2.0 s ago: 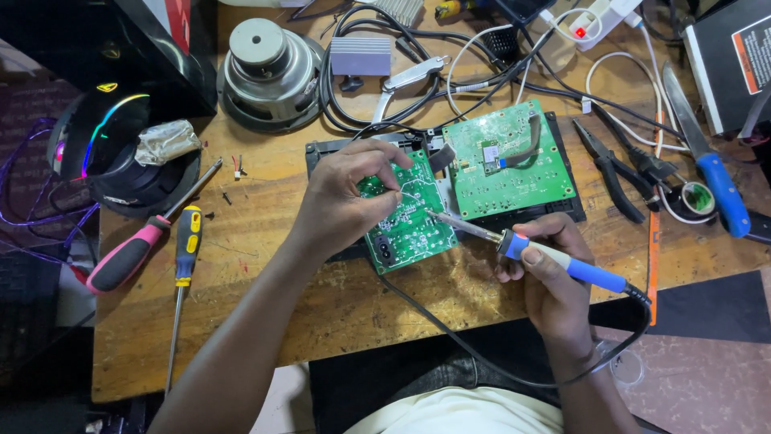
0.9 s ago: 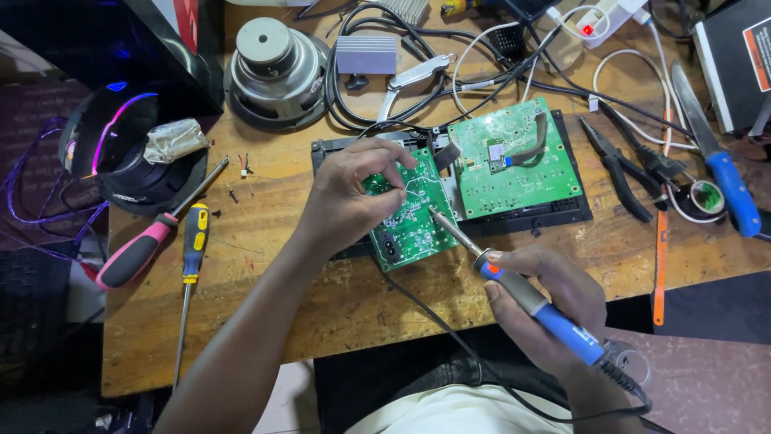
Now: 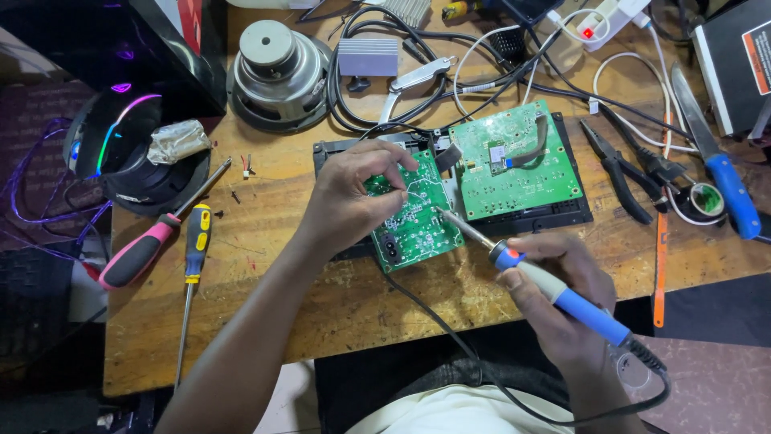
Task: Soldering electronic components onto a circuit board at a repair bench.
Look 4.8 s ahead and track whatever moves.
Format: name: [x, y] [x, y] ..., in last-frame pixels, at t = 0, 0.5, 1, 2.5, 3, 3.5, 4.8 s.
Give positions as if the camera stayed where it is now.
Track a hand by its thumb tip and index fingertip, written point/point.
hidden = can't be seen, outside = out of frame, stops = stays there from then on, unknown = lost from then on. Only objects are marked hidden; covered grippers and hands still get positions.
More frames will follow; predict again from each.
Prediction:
blue and grey soldering iron: [520, 265] [524, 253] stops
right hand: [504, 272]/[516, 251] [526, 252]/[521, 239] [533, 251]/[520, 230] stops

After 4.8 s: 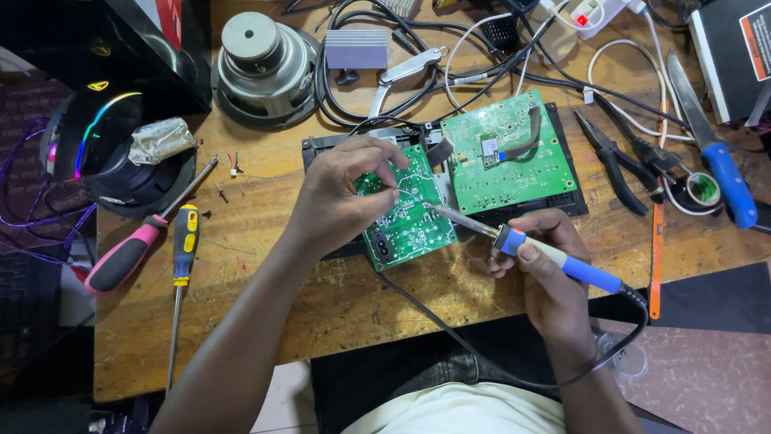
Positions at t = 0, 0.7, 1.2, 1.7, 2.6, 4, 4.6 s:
right hand: [524, 249]/[512, 225] [529, 246]/[515, 222] [528, 247]/[512, 223] [531, 246]/[515, 222] [526, 245]/[513, 220] [505, 253]/[502, 229] [517, 248]/[508, 224]

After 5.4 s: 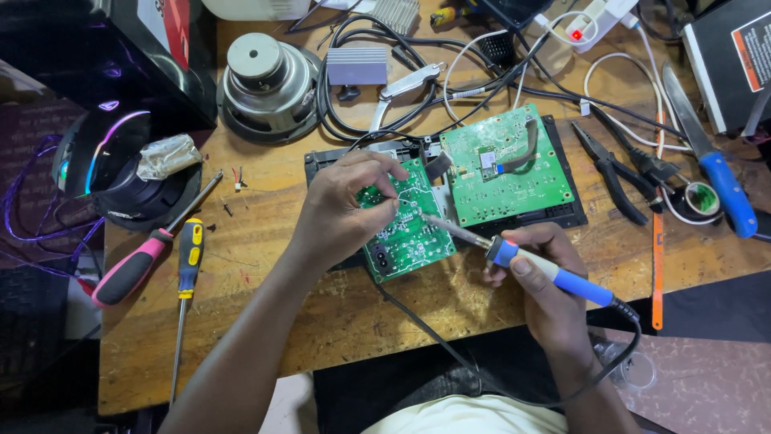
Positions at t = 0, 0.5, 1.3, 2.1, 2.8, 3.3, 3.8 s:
right hand: [518, 260]/[505, 236] [511, 265]/[505, 239] [505, 272]/[504, 249] [512, 260]/[504, 238] [517, 259]/[506, 238] stops

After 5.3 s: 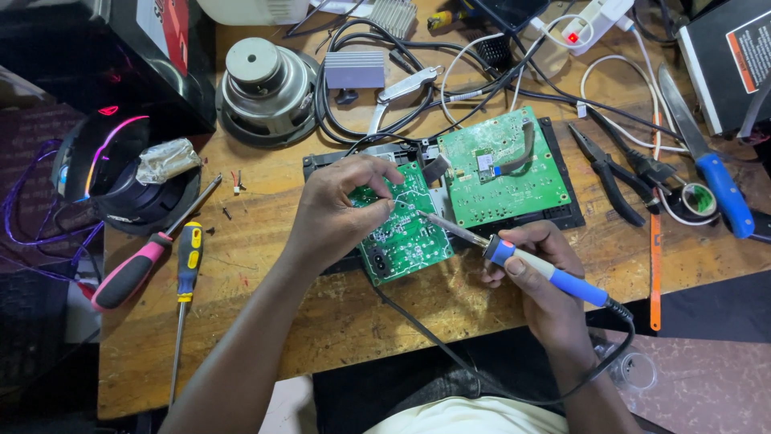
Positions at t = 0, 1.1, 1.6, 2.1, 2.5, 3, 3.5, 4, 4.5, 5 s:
thin solder wire: [400, 203] [400, 202] [400, 203] [399, 202] [399, 203] [400, 202] [400, 202] [398, 187] [299, 219] [298, 232]
left hand: [388, 202]/[390, 204] [389, 204]/[393, 205] [389, 204]/[393, 206] [388, 204]/[391, 207] [388, 203]/[392, 206] [388, 202]/[392, 204] [388, 202]/[392, 204] [385, 189]/[385, 185] [295, 230]/[291, 232] [297, 240]/[297, 240]
right hand: [511, 260]/[501, 238] [514, 260]/[503, 236] [519, 259]/[506, 235] [518, 258]/[502, 235] [517, 257]/[502, 234] [515, 255]/[502, 233] [516, 256]/[503, 233] [520, 256]/[506, 231] [531, 257]/[511, 231] [522, 256]/[506, 233]

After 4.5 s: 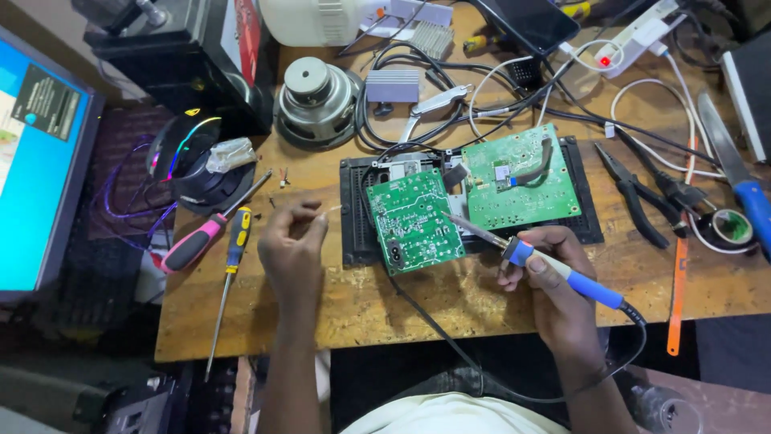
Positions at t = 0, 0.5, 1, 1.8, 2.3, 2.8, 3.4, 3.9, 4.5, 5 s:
blue and grey soldering iron: [525, 256] [523, 257] [523, 261] [503, 275] [503, 271] [488, 277] stops
thin solder wire: [330, 211] [329, 224] [324, 239] [315, 263] stops
left hand: [327, 221]/[322, 222] [328, 231]/[328, 231] [363, 245]/[368, 229] [385, 237]/[380, 213] [386, 239]/[381, 215] stops
right hand: [536, 262]/[521, 238] [527, 260]/[517, 240] [527, 265]/[520, 246] [502, 283]/[503, 264] [505, 280]/[501, 255] [485, 289]/[482, 260] [485, 287]/[483, 263] [475, 293]/[477, 271] [482, 290]/[483, 269] [482, 287]/[481, 265]

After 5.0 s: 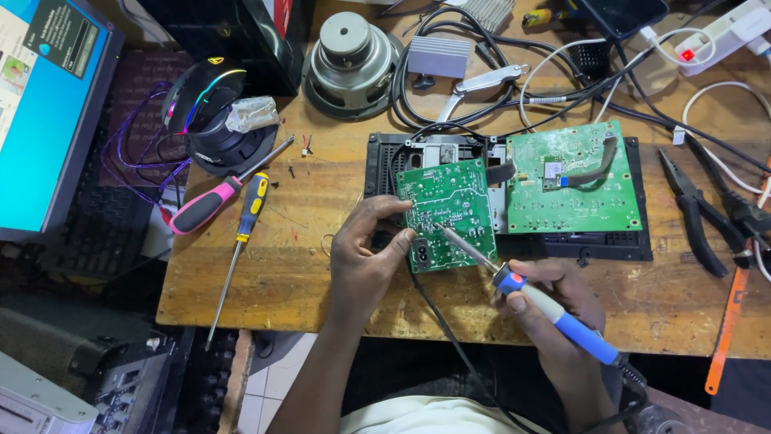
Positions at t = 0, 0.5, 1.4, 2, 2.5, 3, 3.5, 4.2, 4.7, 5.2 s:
blue and grey soldering iron: [519, 288] [519, 285] [585, 274] [613, 268] [614, 273] [601, 277] [601, 277] [590, 275] [599, 285] [551, 290]
small dark green circuit board: [447, 216] [446, 215] [447, 222] [472, 224] [474, 250] [467, 252] [449, 214] [449, 218] [414, 219] [444, 226]
left hand: [414, 231]/[411, 206] [412, 231]/[410, 203] [418, 215]/[403, 200] [472, 269]/[477, 268] [460, 280]/[465, 269] [469, 290]/[451, 226] [467, 257]/[435, 221] [461, 251]/[445, 234] [379, 249]/[387, 216] [403, 234]/[426, 204]
right hand: [513, 295]/[515, 270] [514, 293]/[515, 267] [598, 286]/[580, 254] [637, 285]/[618, 252] [639, 288]/[619, 256] [623, 289]/[602, 262] [622, 289]/[603, 264] [606, 283]/[588, 261] [616, 295]/[593, 270] [563, 301]/[545, 270]

